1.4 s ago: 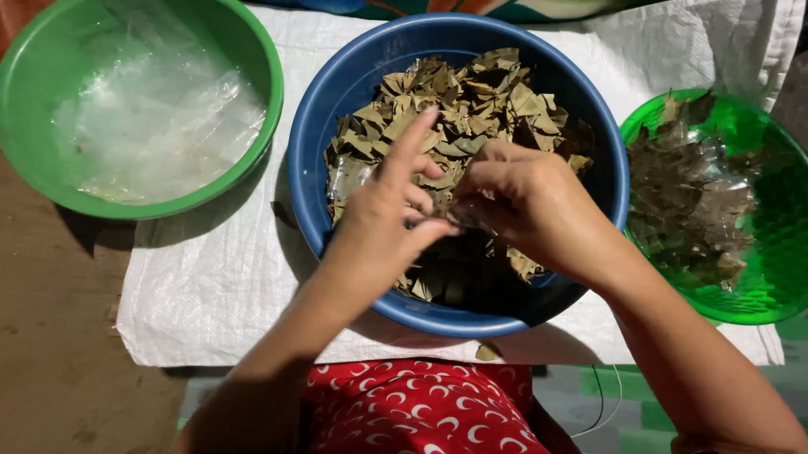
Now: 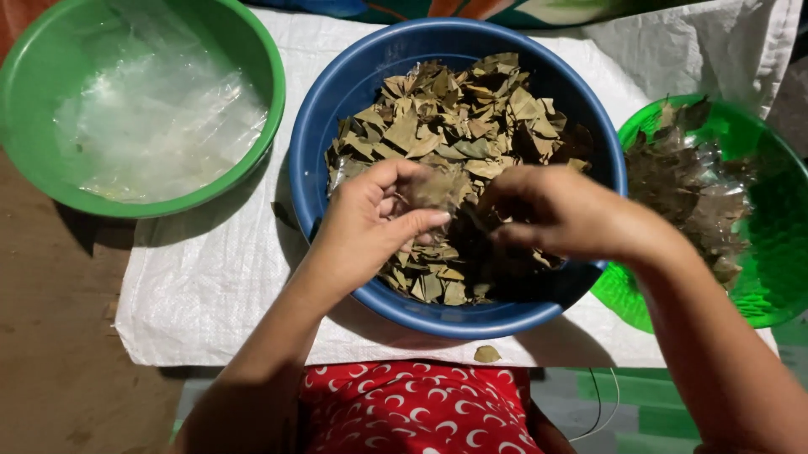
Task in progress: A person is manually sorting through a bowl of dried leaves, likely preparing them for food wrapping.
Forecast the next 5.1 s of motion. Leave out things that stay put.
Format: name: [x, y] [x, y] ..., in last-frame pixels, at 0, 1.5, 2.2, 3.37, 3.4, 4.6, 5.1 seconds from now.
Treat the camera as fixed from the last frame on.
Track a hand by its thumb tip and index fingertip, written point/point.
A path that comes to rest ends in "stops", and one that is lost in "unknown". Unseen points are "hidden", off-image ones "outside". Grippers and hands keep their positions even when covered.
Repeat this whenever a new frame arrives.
small clear plastic bag: [427, 195] [419, 204] [424, 233] [445, 225] [446, 223] [443, 224] [440, 234]
dried bay leaf piece: hidden [471, 165] [469, 201] [468, 199] [467, 196] [464, 211] [444, 208]
left hand: [442, 221]/[443, 184] [435, 204]/[443, 192] [452, 219]/[447, 153] [465, 215]/[461, 139] [462, 213]/[457, 141] [447, 196]/[458, 211] [462, 223]/[468, 220]
right hand: [500, 239]/[478, 212] [487, 183]/[485, 181] [477, 210]/[472, 212] [485, 201]/[484, 198] [489, 198]/[491, 196] [492, 221]/[470, 187] [465, 215]/[453, 200]

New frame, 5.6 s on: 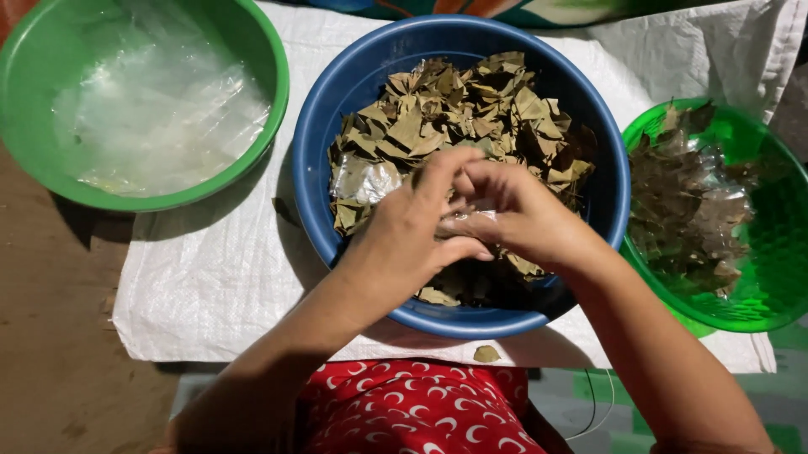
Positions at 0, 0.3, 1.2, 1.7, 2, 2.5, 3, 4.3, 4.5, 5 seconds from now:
small clear plastic bag: [465, 219] [461, 215] [438, 189] [439, 196] [427, 202] [433, 219] [441, 230] [389, 189] [408, 188] [422, 190]
dried bay leaf piece: hidden hidden hidden [497, 192] [485, 158] [452, 192] [458, 206] hidden hidden hidden
left hand: [483, 257]/[477, 155] [450, 238]/[449, 181] [419, 185]/[423, 185] [424, 189]/[424, 183] [429, 189]/[432, 182] [447, 203]/[454, 193] [461, 216]/[470, 198] [405, 189]/[413, 166] [412, 188]/[410, 169] [423, 190]/[430, 181]
right hand: [439, 230]/[448, 217] [458, 223]/[468, 227] [498, 234]/[484, 220] [518, 203]/[510, 199] [501, 175]/[498, 153] [476, 205]/[460, 190] [471, 212]/[478, 200] [411, 233]/[394, 222] [477, 159]/[477, 151] [485, 150]/[495, 138]

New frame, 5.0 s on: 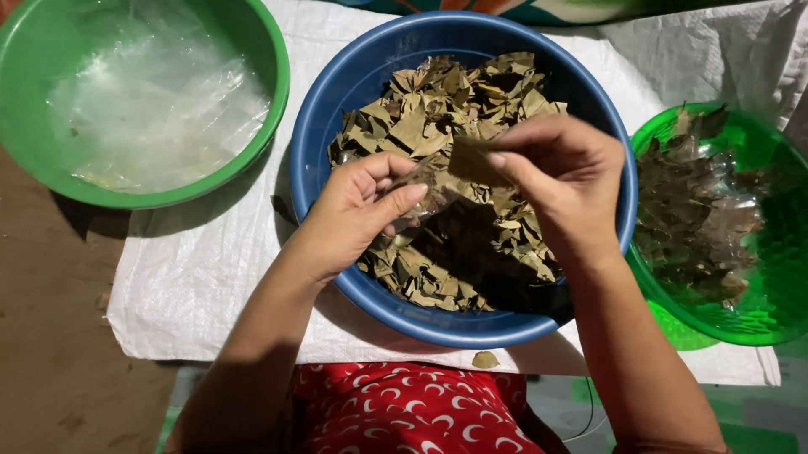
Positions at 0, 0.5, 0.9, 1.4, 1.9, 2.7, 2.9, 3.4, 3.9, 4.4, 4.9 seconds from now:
small clear plastic bag: [424, 194] [419, 208] [414, 204] [414, 218] [424, 206] [381, 162] [379, 159] [413, 197] [406, 199] [406, 205] [411, 210]
dried bay leaf piece: [475, 161] [441, 186] [437, 187] [420, 203] hidden hidden hidden hidden hidden hidden hidden
dried bay leaf piece: hidden hidden hidden hidden hidden hidden hidden [475, 173] [449, 173] [438, 177] [431, 184]
left hand: [424, 194]/[433, 185] [432, 202]/[438, 187] [425, 192]/[431, 184] [444, 224]/[429, 144] [441, 222]/[442, 198] [391, 169]/[391, 158] [389, 175]/[392, 161] [419, 197]/[423, 180] [406, 178]/[414, 186] [401, 179]/[413, 180] [419, 201]/[425, 183]
right hand: [490, 156]/[501, 143] [452, 186]/[456, 182] [456, 186]/[450, 170] [440, 207]/[456, 199] [454, 208]/[456, 156] [431, 142]/[397, 113] [409, 135]/[409, 125] [487, 164]/[482, 146] [480, 170]/[457, 165] [457, 192]/[465, 170] [443, 183]/[447, 167]

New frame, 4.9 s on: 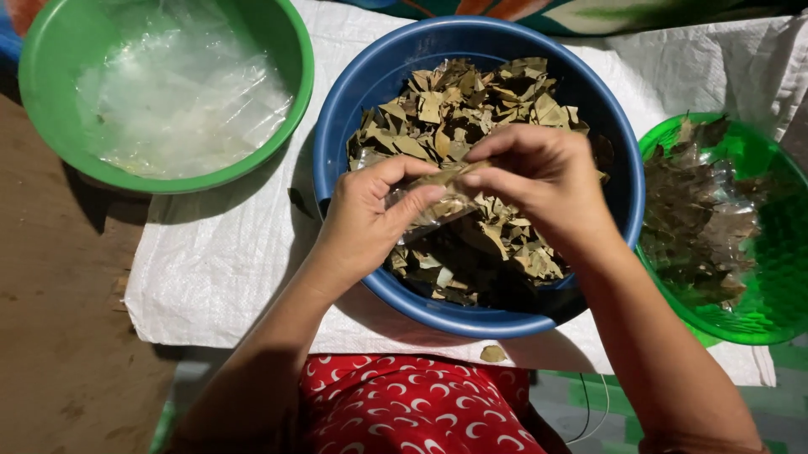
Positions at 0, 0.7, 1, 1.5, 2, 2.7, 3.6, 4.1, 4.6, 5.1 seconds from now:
small clear plastic bag: [432, 203] [430, 206] [430, 209] [429, 205] [435, 219] [461, 225] [455, 238] [458, 222] [459, 226] [743, 264]
dried bay leaf piece: [452, 178] [440, 191] [433, 197] hidden hidden hidden hidden hidden hidden hidden
left hand: [441, 194]/[446, 178] [448, 209]/[449, 173] [452, 213]/[451, 172] [452, 215]/[455, 167] [457, 226]/[464, 161] [453, 228]/[435, 108] [457, 264]/[489, 152] [471, 235]/[459, 125] [474, 235]/[465, 148] [455, 246]/[457, 181]
right hand: [463, 177]/[468, 162] [471, 192]/[463, 178] [459, 204]/[474, 192] [457, 214]/[457, 195] [459, 216]/[468, 206] [481, 223]/[461, 191] [450, 242]/[486, 249] [474, 250]/[485, 220] [483, 219]/[477, 221] [791, 337]/[805, 276]

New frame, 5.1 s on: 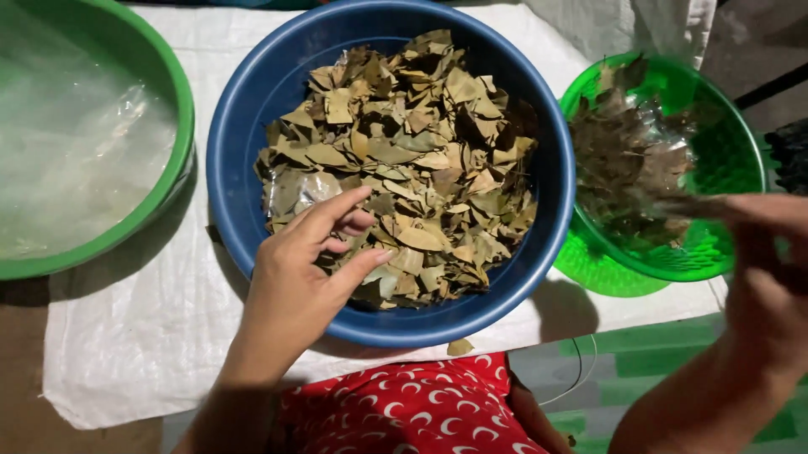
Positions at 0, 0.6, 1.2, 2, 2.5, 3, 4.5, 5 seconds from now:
small clear plastic bag: [682, 206] [650, 200] hidden hidden hidden hidden hidden hidden
small clear plastic bag: hidden hidden hidden hidden hidden [126, 146] [325, 203] [367, 209]
left hand: [383, 256]/[369, 186] [386, 254]/[371, 195] [335, 223]/[340, 181] [245, 180]/[249, 146] [91, 152]/[117, 164] [114, 167]/[106, 150] [337, 197]/[341, 195] [375, 213]/[355, 204]
right hand: [737, 271]/[740, 208] [634, 236]/[630, 228] [469, 223]/[455, 202] [416, 269]/[381, 221] [424, 247]/[407, 184] [450, 209]/[427, 165] [467, 171]/[443, 154] [422, 224]/[417, 212]

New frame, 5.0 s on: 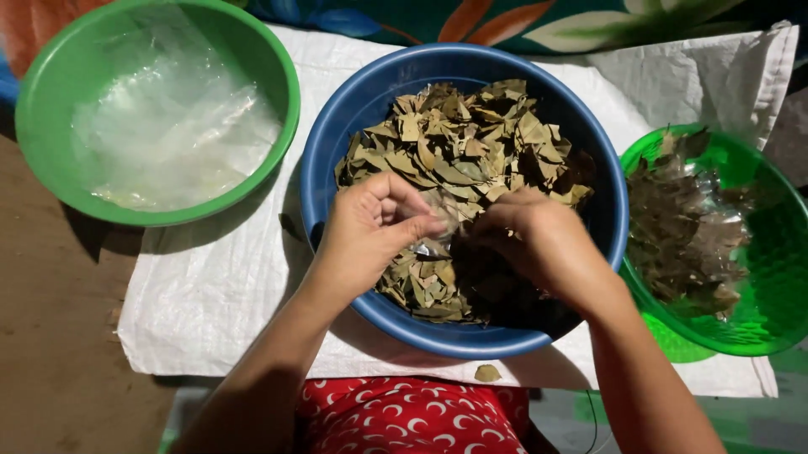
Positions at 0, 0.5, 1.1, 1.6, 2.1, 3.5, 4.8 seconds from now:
small clear plastic bag: [436, 221] [447, 225] [445, 227] [444, 222] [460, 224] [432, 221] [408, 193]
dried bay leaf piece: hidden [512, 177] [469, 216] [455, 217] hidden hidden hidden
left hand: [441, 226]/[427, 214] [451, 223]/[442, 218] [451, 217]/[448, 203] [465, 236]/[438, 152] [444, 218]/[442, 207] [425, 211]/[419, 198] [412, 202]/[402, 157]
right hand: [476, 246]/[473, 234] [520, 183]/[524, 172] [504, 227]/[464, 220] [471, 228]/[491, 222] [500, 228]/[489, 217] [477, 215]/[465, 190] [462, 234]/[433, 211]

